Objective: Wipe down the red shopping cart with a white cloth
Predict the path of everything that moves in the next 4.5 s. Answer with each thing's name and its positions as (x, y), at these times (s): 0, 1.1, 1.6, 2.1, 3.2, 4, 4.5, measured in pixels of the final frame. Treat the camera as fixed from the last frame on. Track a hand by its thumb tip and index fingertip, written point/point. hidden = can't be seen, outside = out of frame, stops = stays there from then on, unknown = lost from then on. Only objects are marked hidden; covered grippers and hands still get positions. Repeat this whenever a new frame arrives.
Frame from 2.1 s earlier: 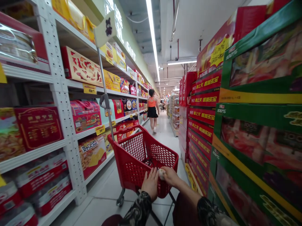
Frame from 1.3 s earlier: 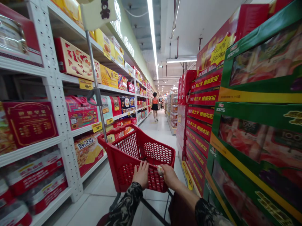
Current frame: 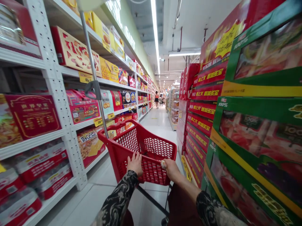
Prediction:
red shopping cart: (140, 153) (144, 148) (140, 147) stops
white cloth: (163, 164) (164, 153) (152, 150) (137, 144) (116, 138) (121, 146) (130, 145)
left hand: (140, 169)/(141, 154) (133, 159)/(138, 147) (134, 158)/(137, 146) (126, 152)/(128, 141) (115, 158)/(112, 147) (118, 169)/(116, 157) (126, 172)/(124, 159)
right hand: (166, 165)/(163, 164) (168, 154)/(163, 152) (154, 154)/(152, 147) (138, 146)/(137, 143) (116, 146)/(112, 144) (122, 153)/(116, 150) (132, 153)/(126, 150)

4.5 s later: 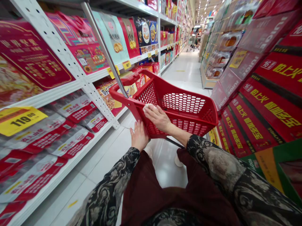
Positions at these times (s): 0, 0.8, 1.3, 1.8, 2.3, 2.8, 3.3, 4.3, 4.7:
white cloth: (149, 109) (165, 119) (179, 117) (185, 125) (191, 131) (178, 124) (169, 119) (159, 125) (152, 124)
left hand: (146, 136)/(143, 122) (159, 139)/(157, 124) (170, 142)/(169, 127) (178, 146)/(179, 130) (185, 148)/(189, 135) (171, 139)/(171, 125) (164, 135)/(162, 122) (152, 135)/(149, 122) (148, 135)/(144, 122)
right hand: (152, 119)/(144, 114) (169, 127)/(161, 124) (183, 127)/(175, 122) (189, 134)/(182, 130) (194, 138)/(187, 135) (182, 132)/(175, 129) (173, 128)/(166, 124) (162, 133)/(156, 130) (156, 132)/(151, 130)

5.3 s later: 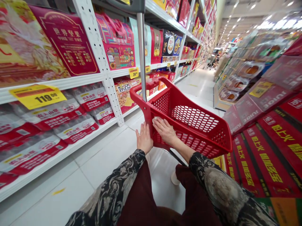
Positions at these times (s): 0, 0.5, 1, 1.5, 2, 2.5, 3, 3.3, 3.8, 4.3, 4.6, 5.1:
red shopping cart: (179, 122) (180, 121) (181, 123) (180, 122) (176, 120) (178, 118) (180, 117) (180, 116) (182, 118) (184, 118) (193, 117) (214, 114)
white cloth: (156, 120) (146, 107) (147, 114) (173, 118) (181, 128) (227, 145) (220, 132) (188, 121) (214, 133) (199, 126) (201, 111) (207, 56)
left hand: (149, 139)/(148, 125) (145, 131)/(142, 116) (143, 131)/(139, 117) (157, 122)/(160, 109) (170, 123)/(172, 120) (178, 122)/(177, 121) (178, 122)/(182, 115) (177, 123)/(181, 119) (171, 121)/(178, 113) (152, 109)/(151, 96) (159, 112)/(160, 98) (172, 111)/(175, 98)
right hand: (159, 129)/(152, 125) (146, 118)/(140, 112) (149, 125)/(142, 119) (177, 123)/(174, 115) (181, 137)/(178, 129) (231, 151)/(228, 141) (221, 135)/(219, 129) (191, 123)/(188, 120) (216, 133)/(212, 131) (201, 127)/(198, 124) (172, 111)/(168, 106) (205, 71)/(206, 50)

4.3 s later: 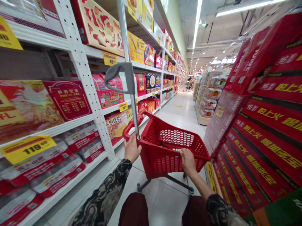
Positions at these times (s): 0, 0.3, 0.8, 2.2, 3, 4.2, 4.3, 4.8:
red shopping cart: (166, 148) (172, 147) (181, 146) (189, 148) (187, 146) stops
white cloth: (181, 151) (176, 141) (164, 114) (166, 115) (161, 139) (161, 142) (167, 143) (175, 146)
left hand: (139, 144)/(137, 133) (145, 146)/(144, 134) (154, 144)/(155, 133) (158, 141)/(156, 127) (154, 147)/(154, 131) (151, 147)/(150, 132) (153, 147)/(152, 132) (158, 146)/(160, 136)
right hand: (182, 153)/(180, 150) (155, 144)/(151, 139) (166, 121)/(163, 112) (166, 126)/(160, 121) (163, 147)/(157, 141) (165, 151)/(159, 146) (172, 152)/(167, 146) (179, 152)/(175, 142)

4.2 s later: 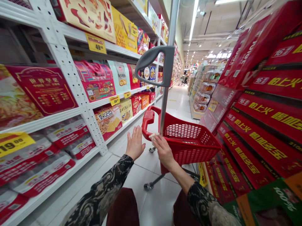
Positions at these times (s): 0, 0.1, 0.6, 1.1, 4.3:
red shopping cart: (179, 141) (180, 140) (178, 141) (177, 141) (166, 129)
white cloth: (153, 137) (159, 138) (167, 141) (163, 140) hidden
left hand: (143, 142)/(141, 127) (145, 142)/(144, 127) (150, 141)/(153, 131) (152, 144)/(153, 132) (172, 161)/(174, 139)
right hand: (157, 147)/(151, 141) (165, 148)/(159, 141) (171, 146)/(168, 137) (166, 145)/(163, 135) (185, 142)/(178, 137)

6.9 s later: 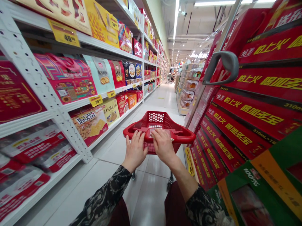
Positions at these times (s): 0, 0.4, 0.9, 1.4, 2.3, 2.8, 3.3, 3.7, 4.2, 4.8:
white cloth: (152, 133) (174, 134) (174, 139) (168, 131) (146, 131) (157, 131) (154, 131) (148, 130) (171, 134) (170, 134)
left hand: (146, 146)/(146, 133) (149, 146)/(148, 133) (156, 146)/(155, 133) (169, 142)/(170, 132) (148, 137)/(147, 129) (160, 139)/(160, 130) (156, 136)/(156, 129) (149, 132)/(149, 126) (173, 141)/(175, 133) (171, 142)/(173, 135)
right hand: (155, 137)/(150, 131) (175, 136)/(173, 129) (175, 136)/(173, 130) (173, 131)/(171, 123) (180, 138)/(177, 132) (178, 139)/(176, 135) (178, 139)/(175, 135) (178, 140)/(175, 135) (182, 143)/(181, 131) (182, 142)/(183, 131)

